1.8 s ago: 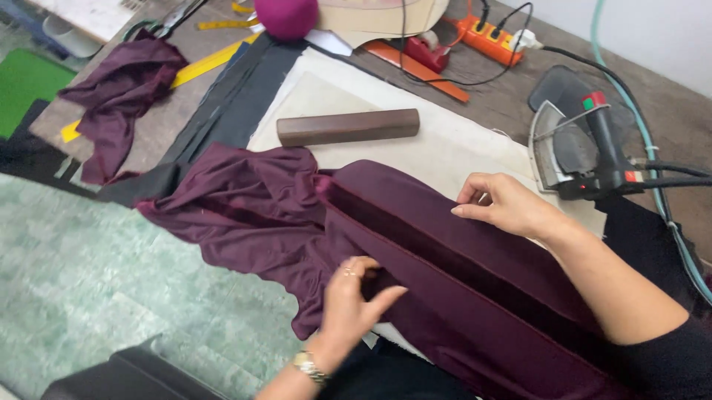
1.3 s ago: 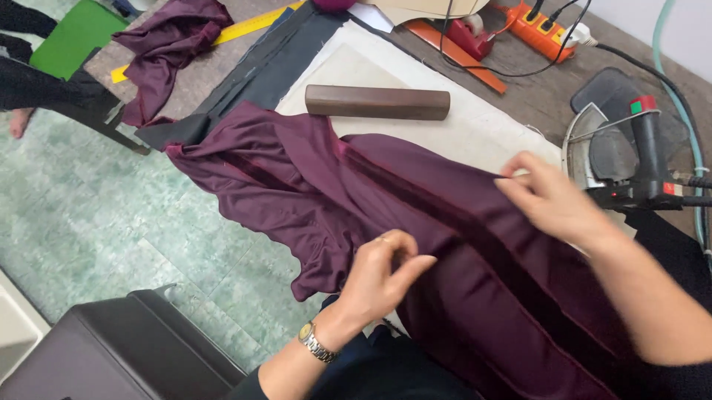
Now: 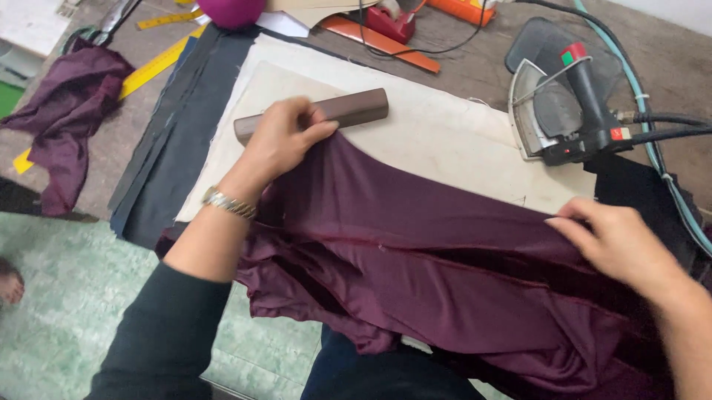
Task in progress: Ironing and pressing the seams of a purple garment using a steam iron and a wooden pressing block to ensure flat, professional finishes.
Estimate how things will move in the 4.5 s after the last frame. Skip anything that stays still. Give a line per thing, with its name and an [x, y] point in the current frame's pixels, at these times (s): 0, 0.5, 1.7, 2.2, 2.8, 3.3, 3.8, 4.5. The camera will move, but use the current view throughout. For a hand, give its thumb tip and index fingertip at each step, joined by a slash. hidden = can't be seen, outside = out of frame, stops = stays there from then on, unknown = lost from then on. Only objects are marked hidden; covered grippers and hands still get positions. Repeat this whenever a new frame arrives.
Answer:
purple garment: [428, 267] [452, 275] [457, 279] [454, 271] [448, 267] [448, 268] [456, 269] [457, 270]
left hand: [336, 127]/[319, 132] [332, 139]/[323, 144] [326, 207]/[312, 185] [326, 201]/[311, 207] [345, 152]/[323, 143] [333, 143]/[320, 138] [410, 217]/[409, 191] [480, 361]/[472, 360]
right hand: [556, 226]/[559, 227] [669, 341]/[691, 344] [702, 382]/outside [607, 304]/[567, 268] [648, 264]/[630, 238] [555, 245]/[549, 216] [577, 266]/[582, 266] [563, 343]/[586, 353]

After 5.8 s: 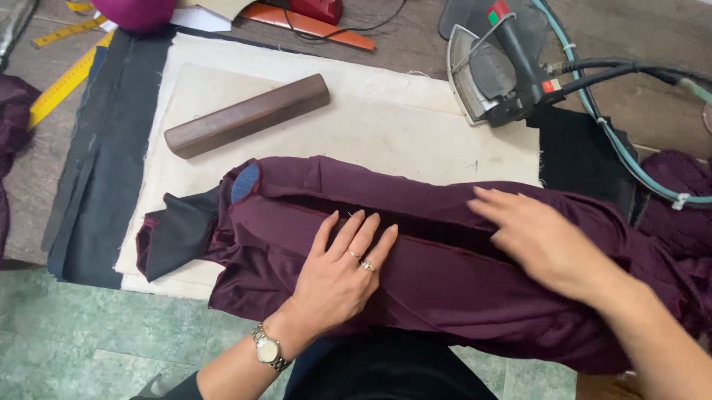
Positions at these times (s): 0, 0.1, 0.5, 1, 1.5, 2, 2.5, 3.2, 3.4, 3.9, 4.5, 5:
purple garment: [417, 256] [417, 256] [431, 258] [402, 254] [392, 236] [373, 280] [319, 304] [280, 285] [272, 289] [274, 290] [278, 240] [278, 240]
steam iron: [498, 72] [498, 72] [498, 72] [498, 72] [500, 71] [560, 122] [434, 241] [377, 231] [359, 232] [276, 216] [492, 81] [477, 72]
wooden pressing block: [247, 116] [247, 116] [247, 116] [247, 116] [247, 116] [247, 116] [247, 116] [247, 116] [247, 116] [247, 116] [246, 118] [327, 191]
left hand: [380, 259]/[396, 226] [384, 264]/[399, 226] [417, 268]/[441, 239] [349, 244]/[360, 205] [430, 277]/[433, 230] [313, 237]/[315, 201] [272, 222]/[274, 191] [263, 165]/[257, 177] [259, 157]/[249, 164] [236, 129]/[234, 140] [227, 141]/[219, 111] [251, 209]/[257, 157]
right hand: [497, 231]/[475, 199] [503, 197]/[487, 180] [466, 181]/[463, 181] [529, 198]/[499, 151] [489, 20]/[494, 41] [576, 61]/[627, 102] [423, 230]/[457, 228] [363, 215]/[406, 211] [343, 214]/[386, 215] [252, 195]/[304, 189] [471, 11]/[508, 47] [471, 10]/[494, 42]

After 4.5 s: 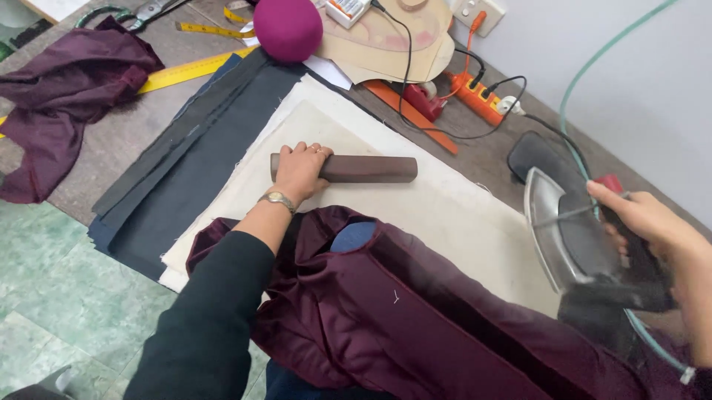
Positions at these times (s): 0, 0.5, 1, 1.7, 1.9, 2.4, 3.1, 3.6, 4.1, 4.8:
purple garment: [412, 317] [412, 317] [439, 344] [439, 345] [456, 350] [429, 311] [436, 317] [442, 325] [356, 269] [369, 276]
steam iron: [590, 244] [539, 211] [546, 214] stops
wooden pressing block: [344, 169] [452, 280] [302, 143] [391, 172] stops
left hand: [326, 183]/[330, 157] [388, 276]/[417, 237] [275, 166]/[271, 136] [341, 310]/[328, 300] [318, 270]/[304, 278] [246, 139]/[239, 124] [285, 203]/[285, 196] unknown
right hand: [585, 186]/[607, 224] [550, 165]/[557, 194] outside [600, 380]/[596, 353] [648, 357]/[647, 325] [689, 397]/[694, 384] outside outside outside outside

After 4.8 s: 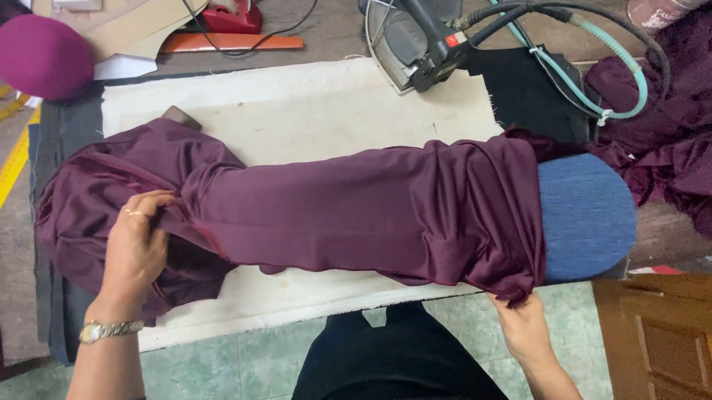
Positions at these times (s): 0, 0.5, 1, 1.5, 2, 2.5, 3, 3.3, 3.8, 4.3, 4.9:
purple garment: [300, 217] [328, 234] [308, 206] [316, 218] [302, 182] [273, 206] [285, 209] [323, 238] [348, 214] [377, 218] [377, 209]
left hand: [154, 233]/[173, 200] [49, 243]/[44, 236] [180, 149]/[165, 114] [183, 235]/[179, 221] [71, 146]/[34, 127] [395, 235]/[389, 259] [368, 302]/[318, 297] [534, 284]/[496, 292] [523, 255]/[521, 241] [225, 182]/[224, 205] [198, 202]/[197, 193]

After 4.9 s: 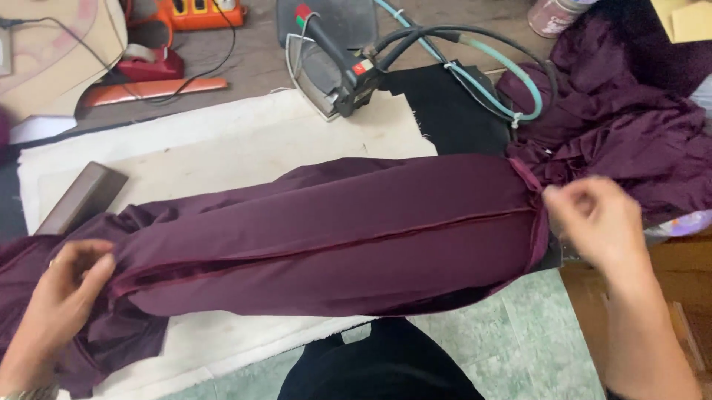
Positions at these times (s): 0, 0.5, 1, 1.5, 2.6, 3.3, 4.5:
purple garment: [295, 244] [285, 247] [296, 243] [304, 240] [328, 240] [329, 234] [297, 250]
left hand: [112, 263]/[112, 253] [50, 284]/[50, 287] [132, 233]/[141, 222] [111, 232]/[98, 245] [435, 210]/[430, 201] [492, 241]/[488, 206] [127, 236]/[117, 243]
right hand: [547, 193]/[559, 200] [581, 232]/[568, 230] [519, 169]/[512, 158] [551, 188]/[545, 184] [499, 204]/[493, 194] [492, 235]/[484, 194] [475, 197]/[467, 161]

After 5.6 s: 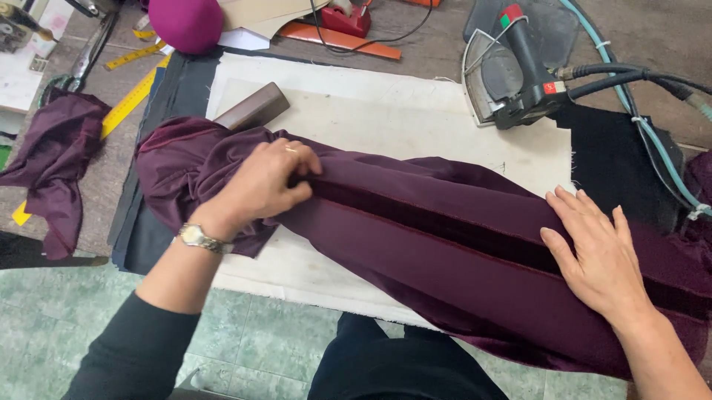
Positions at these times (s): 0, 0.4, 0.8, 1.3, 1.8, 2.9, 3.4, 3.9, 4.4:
purple garment: [400, 233] [398, 230] [401, 225] [387, 220] [382, 232] [429, 252] [444, 253] [497, 253] [483, 244]
left hand: [305, 187]/[316, 174] [264, 160]/[271, 158] [263, 197]/[281, 170] [244, 195]/[260, 181] [303, 233]/[288, 224] [336, 170]/[331, 162] [362, 228]/[349, 187] [497, 274]/[516, 227] [492, 263]/[500, 212]
right hand: [546, 233]/[547, 196] [547, 232]/[547, 198] [531, 220]/[532, 184] [409, 245]/[398, 196] [417, 253]/[401, 207] [474, 275]/[459, 219] [515, 303]/[508, 247] [651, 316]/[659, 263] [694, 150]/[683, 115]

